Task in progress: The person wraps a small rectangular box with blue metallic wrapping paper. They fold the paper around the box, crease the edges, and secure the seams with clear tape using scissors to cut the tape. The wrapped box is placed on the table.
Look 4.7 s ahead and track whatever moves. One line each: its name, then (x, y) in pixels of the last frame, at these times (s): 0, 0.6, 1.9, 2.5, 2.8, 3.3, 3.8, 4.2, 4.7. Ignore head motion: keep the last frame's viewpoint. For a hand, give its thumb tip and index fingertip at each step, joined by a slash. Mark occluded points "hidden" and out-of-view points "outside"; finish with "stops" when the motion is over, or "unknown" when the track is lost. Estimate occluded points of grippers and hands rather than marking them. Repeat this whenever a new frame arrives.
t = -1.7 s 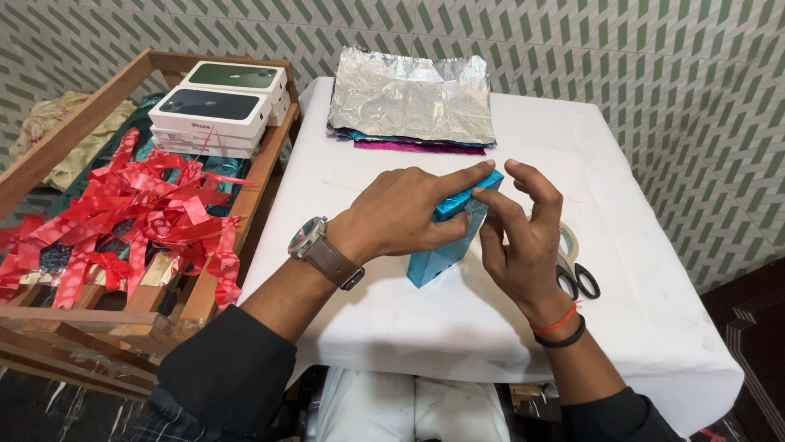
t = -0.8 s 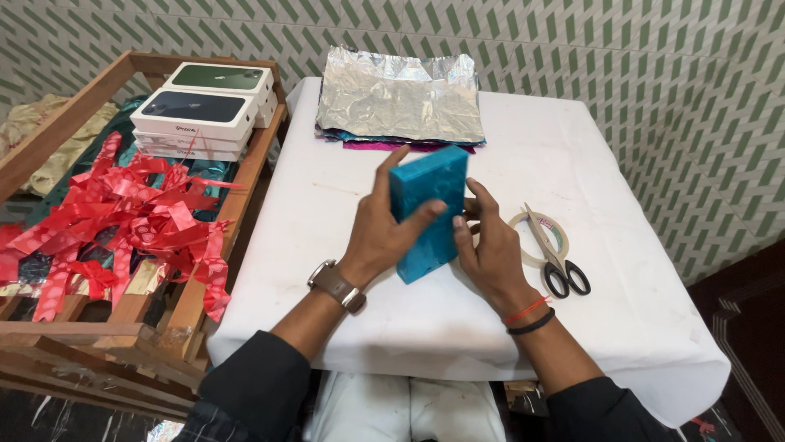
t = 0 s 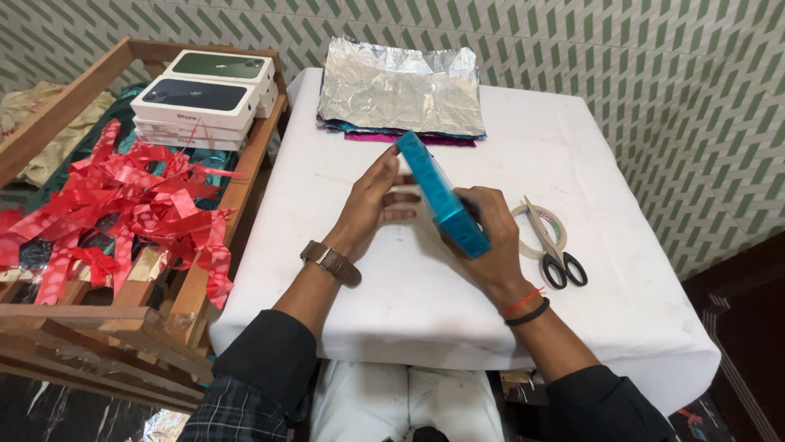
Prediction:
blue foil-wrapped box: (440, 196) (411, 209) (454, 197) (446, 190) (451, 199) (445, 188) (453, 180) (477, 171) (465, 169)
left hand: (390, 162)/(398, 149) (401, 172)/(415, 185) (434, 222)/(425, 189) (430, 217)/(424, 187) (433, 221)/(428, 191) (445, 221)/(414, 148) (436, 207)/(398, 141) (449, 252)/(403, 153) (444, 238)/(401, 160)
right hand: (439, 228)/(455, 195) (413, 254)/(432, 203) (443, 221)/(457, 169) (470, 214)/(482, 154) (460, 215)/(469, 161) (465, 202)/(483, 170) (474, 204)/(491, 170) (475, 204)/(494, 167) (457, 211)/(468, 168)

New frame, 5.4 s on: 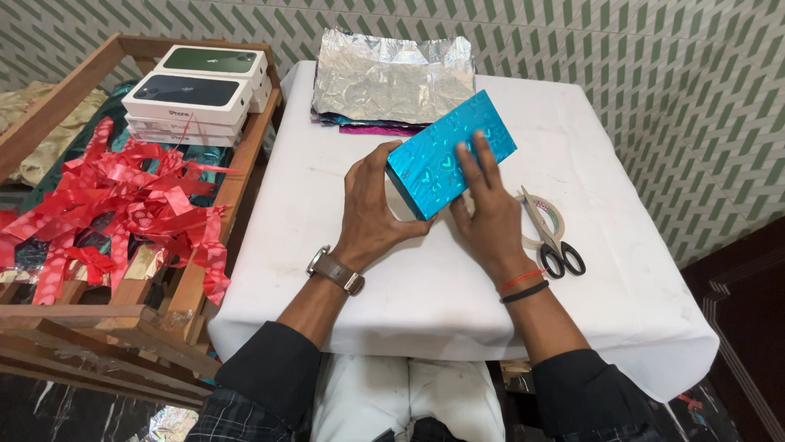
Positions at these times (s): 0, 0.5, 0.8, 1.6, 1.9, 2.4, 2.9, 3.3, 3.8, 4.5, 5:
blue foil-wrapped box: (450, 155) (450, 162) (452, 162) (467, 173) (461, 183) (417, 202) (408, 201) (409, 202) (413, 203) (418, 174) (392, 172)
left hand: (432, 221)/(397, 144) (429, 224)/(397, 141) (423, 220)/(396, 145) (415, 222)/(416, 155) (421, 226)/(389, 139) (392, 165)/(372, 141) (401, 174)/(354, 140) (421, 185)/(359, 131) (437, 198)/(383, 131) (393, 161)/(340, 130) (376, 150)/(385, 156)
right hand: (454, 196)/(461, 143) (483, 184)/(509, 135) (492, 186)/(516, 137) (463, 179)/(530, 137) (480, 173)/(514, 158) (434, 225)/(450, 197) (420, 241)/(429, 213) (421, 238)/(428, 212) (424, 235)/(429, 212) (438, 210)/(441, 207) (429, 218)/(438, 180)

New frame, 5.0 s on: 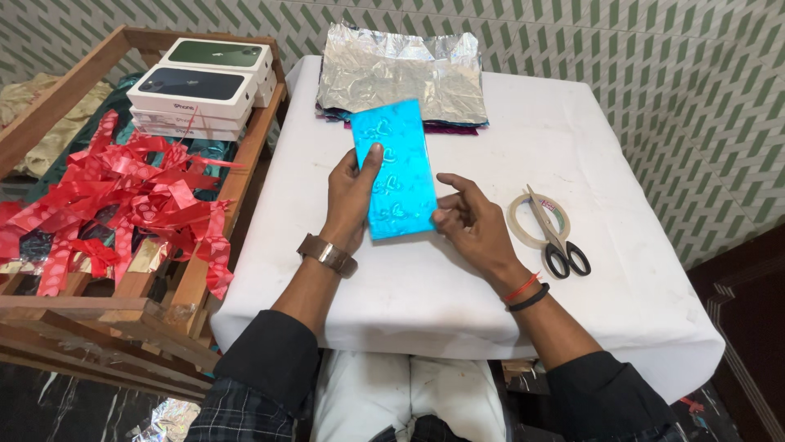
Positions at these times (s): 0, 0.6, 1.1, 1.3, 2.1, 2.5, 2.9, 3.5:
blue foil-wrapped box: (395, 169) (430, 186) (427, 197) (423, 204) (425, 211) stops
red pull-bow ribbon: (217, 250) (217, 250) (217, 250) (217, 250) (217, 250) (227, 234) (260, 199) (278, 185)
left hand: (379, 146)/(388, 153) (400, 163)/(412, 160) (383, 158)/(385, 154) (385, 160)/(385, 156) (209, 229)/(252, 211) (209, 226)/(223, 213) (241, 193)/(242, 156) (266, 189)/(269, 178)
right hand: (432, 215)/(441, 178) (442, 203)/(451, 161) (451, 193)/(474, 153) (451, 193)/(470, 160) (447, 200)/(462, 170) stops

